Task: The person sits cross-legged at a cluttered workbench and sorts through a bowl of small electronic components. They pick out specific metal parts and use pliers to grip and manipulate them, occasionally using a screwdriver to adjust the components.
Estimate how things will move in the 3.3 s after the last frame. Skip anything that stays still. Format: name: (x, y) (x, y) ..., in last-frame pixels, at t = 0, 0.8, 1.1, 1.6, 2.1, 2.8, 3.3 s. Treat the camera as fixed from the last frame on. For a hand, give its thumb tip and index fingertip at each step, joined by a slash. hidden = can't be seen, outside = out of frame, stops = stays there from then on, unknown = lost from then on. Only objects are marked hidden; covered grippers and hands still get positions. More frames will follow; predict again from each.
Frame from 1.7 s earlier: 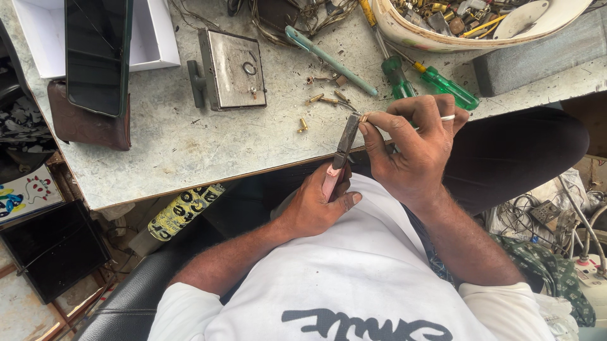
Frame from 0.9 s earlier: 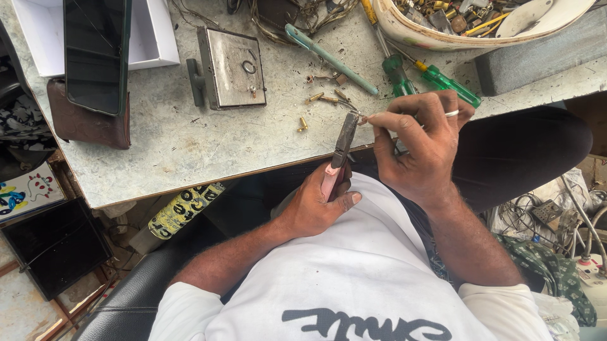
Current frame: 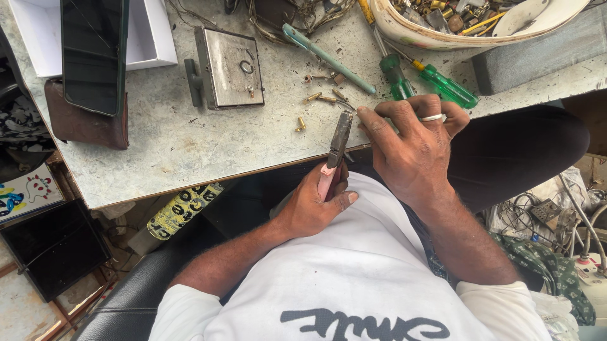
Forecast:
pliers with pink and red handles: (333, 162) (336, 180) (326, 189) (292, 202) (260, 225) (279, 208) (285, 188)
tiny metal sleeve: hidden (373, 141) (363, 148) (321, 128) (291, 136) (254, 145) (254, 145)
left hand: (356, 197)/(345, 184) (321, 225)/(343, 204) (297, 235)/(339, 206) (270, 247)/(314, 213) (242, 267)/(288, 225) (258, 249)/(302, 211) (280, 229)/(309, 189)
right hand: (365, 123)/(363, 113) (372, 155)/(365, 130) (366, 162)/(358, 141) (327, 139)/(325, 127) (288, 157)/(270, 144) (378, 113)/(378, 104) (375, 118)/(367, 111)

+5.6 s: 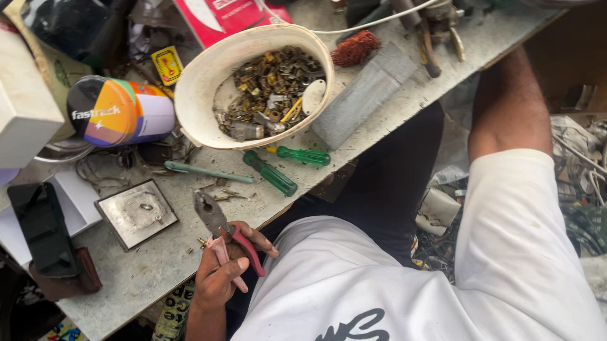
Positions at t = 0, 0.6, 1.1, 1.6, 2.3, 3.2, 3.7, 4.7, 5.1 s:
pliers with pink and red handles: (223, 237) (231, 223) (229, 222) (223, 231) (225, 248) (220, 260) (215, 261) (212, 250) (219, 249)
small brass connector with wire stub: (251, 196) (251, 196) (251, 196) (251, 196) (251, 189) (508, 197) hidden hidden hidden
left hand: (243, 262)/(251, 232) (248, 255)/(257, 224) (246, 256)/(257, 224) (238, 273)/(246, 223) (234, 287)/(243, 243) (240, 285)/(245, 249) (227, 287)/(235, 247) (221, 285)/(232, 237) (228, 289)/(232, 234)
right hand: outside (521, 5)/(526, 3) unknown

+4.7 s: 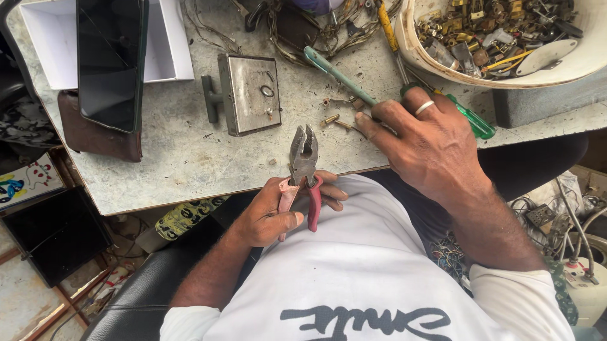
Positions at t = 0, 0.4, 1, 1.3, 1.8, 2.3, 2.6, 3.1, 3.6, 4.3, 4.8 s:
pliers with pink and red handles: (302, 180) (307, 183) (334, 184) (336, 182) (336, 182) (335, 179) (333, 181) (315, 184) (314, 198) stops
slim brass pin connector: (358, 119) (380, 125) (378, 148) (377, 147) (376, 148) (377, 143) (372, 144) (365, 190) (351, 195) (354, 200) (356, 203)
left hand: (301, 223)/(328, 178) (296, 229)/(332, 175) (317, 224)/(353, 179) (320, 221)/(353, 182) (320, 218)/(345, 169) (319, 219)/(336, 180) (320, 221)/(339, 182) (347, 215)/(342, 182) (351, 202)/(342, 193) (353, 210)/(349, 198) (354, 210)/(351, 199)
right hand: (380, 132)/(362, 117) (394, 130)/(390, 124) (392, 163)/(392, 149) (393, 164)/(390, 151) (391, 163)/(387, 150) (395, 157)/(391, 141) (380, 161)/(383, 147) (376, 197)/(378, 187) (358, 205)/(361, 193) (355, 198)/(366, 196) (363, 215)/(375, 201)

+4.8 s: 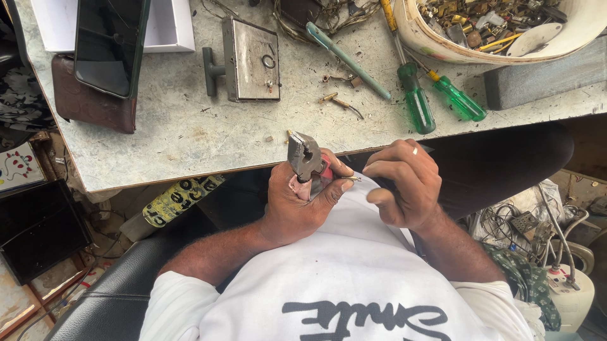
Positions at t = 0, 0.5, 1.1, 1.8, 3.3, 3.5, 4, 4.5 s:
pliers with pink and red handles: (307, 170) (306, 169) (331, 155) (356, 169) (330, 166) (339, 169) stops
slim brass pin connector: (351, 178) (351, 180) (378, 181) (390, 128) (349, 123) (360, 132) (357, 133) (355, 135)
left hand: (349, 186)/(345, 174) (350, 188)/(345, 176) (345, 182)/(355, 155) (356, 195)/(375, 152) (353, 202)/(349, 187) (362, 208)/(355, 195) stops
right hand: (358, 188)/(369, 177) (348, 185)/(358, 177) (392, 179)/(384, 172) (392, 139)/(405, 135) (518, 100)/(535, 100) (567, 107)/(578, 109) outside outside

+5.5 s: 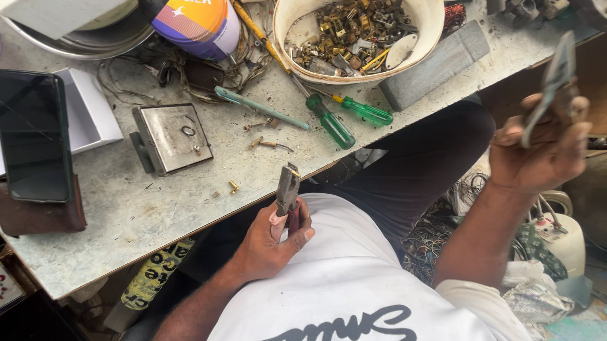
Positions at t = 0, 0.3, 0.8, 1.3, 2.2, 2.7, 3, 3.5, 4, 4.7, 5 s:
pliers with pink and red handles: (285, 206) (285, 203) (286, 205) (287, 204) (295, 212) (292, 211) (286, 212) (289, 207) (288, 207) (290, 209) (299, 208)
long-nose pliers with worn yellow handles: (556, 93) (390, 174) (343, 198) (354, 183) (340, 137) (338, 133) (339, 162) (329, 197) (330, 202) (331, 199) (335, 189)
slim brass pin connector: (295, 172) (295, 169) (301, 173) (299, 166) (311, 172) (307, 171) (299, 170) (304, 174) (302, 179) (297, 175) (307, 165)
left hand: (315, 233)/(306, 226) (317, 230)/(304, 225) (315, 229)/(301, 213) (298, 229)/(294, 210) (298, 252)/(314, 214) (303, 243)/(304, 224) (307, 220)/(294, 213) (313, 204)/(293, 198) (323, 214)/(291, 201) (324, 220)/(295, 204) (327, 223)/(312, 208)
right hand: (583, 133)/(569, 104) (435, 175)/(394, 174) (345, 222)/(341, 202) (323, 210)/(328, 178) (317, 182)/(320, 152) (315, 183)/(316, 148) (325, 190)/(318, 170) (325, 214)/(313, 190) (329, 220)/(311, 194) (326, 215)/(327, 212) (311, 205)/(327, 195)

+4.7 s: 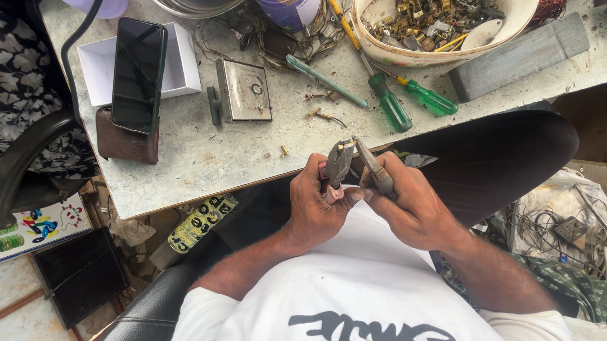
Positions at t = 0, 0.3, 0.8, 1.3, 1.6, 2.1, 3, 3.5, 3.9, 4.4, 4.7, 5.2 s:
pliers with pink and red handles: (335, 176) (344, 178) (318, 177) (322, 170) (314, 172) (312, 172) (315, 175) (323, 175) (332, 180) (317, 195) (306, 196) (299, 201)
long-nose pliers with worn yellow handles: (378, 174) (384, 166) (558, 141) (440, 130) (402, 129) (388, 108) (394, 93) (374, 60) stops
slim brass pin connector: (349, 145) (360, 138) (311, 124) (317, 117) (311, 122) (311, 123) (317, 125) (333, 127) (341, 130) hidden hidden hidden
left hand: (366, 193)/(341, 174) (369, 197)/(357, 182) (336, 198)/(330, 183) (340, 200)/(336, 185) (331, 200)/(328, 186) (327, 203)/(324, 188) (325, 207)/(328, 193) (326, 212)/(332, 195) (333, 217)/(347, 201) (321, 230)/(349, 200) (317, 228)/(334, 199) (309, 230)/(325, 202)
right hand: (369, 190)/(371, 188) (355, 179)/(374, 171) (485, 136)/(507, 141) (403, 144)/(420, 144) (395, 138)/(409, 122) (391, 110)/(394, 75) (389, 107)/(411, 67) (363, 99)/(372, 86) (341, 131)/(342, 123) (368, 87)/(371, 82) (358, 109)/(352, 102) (342, 106)/(348, 97)

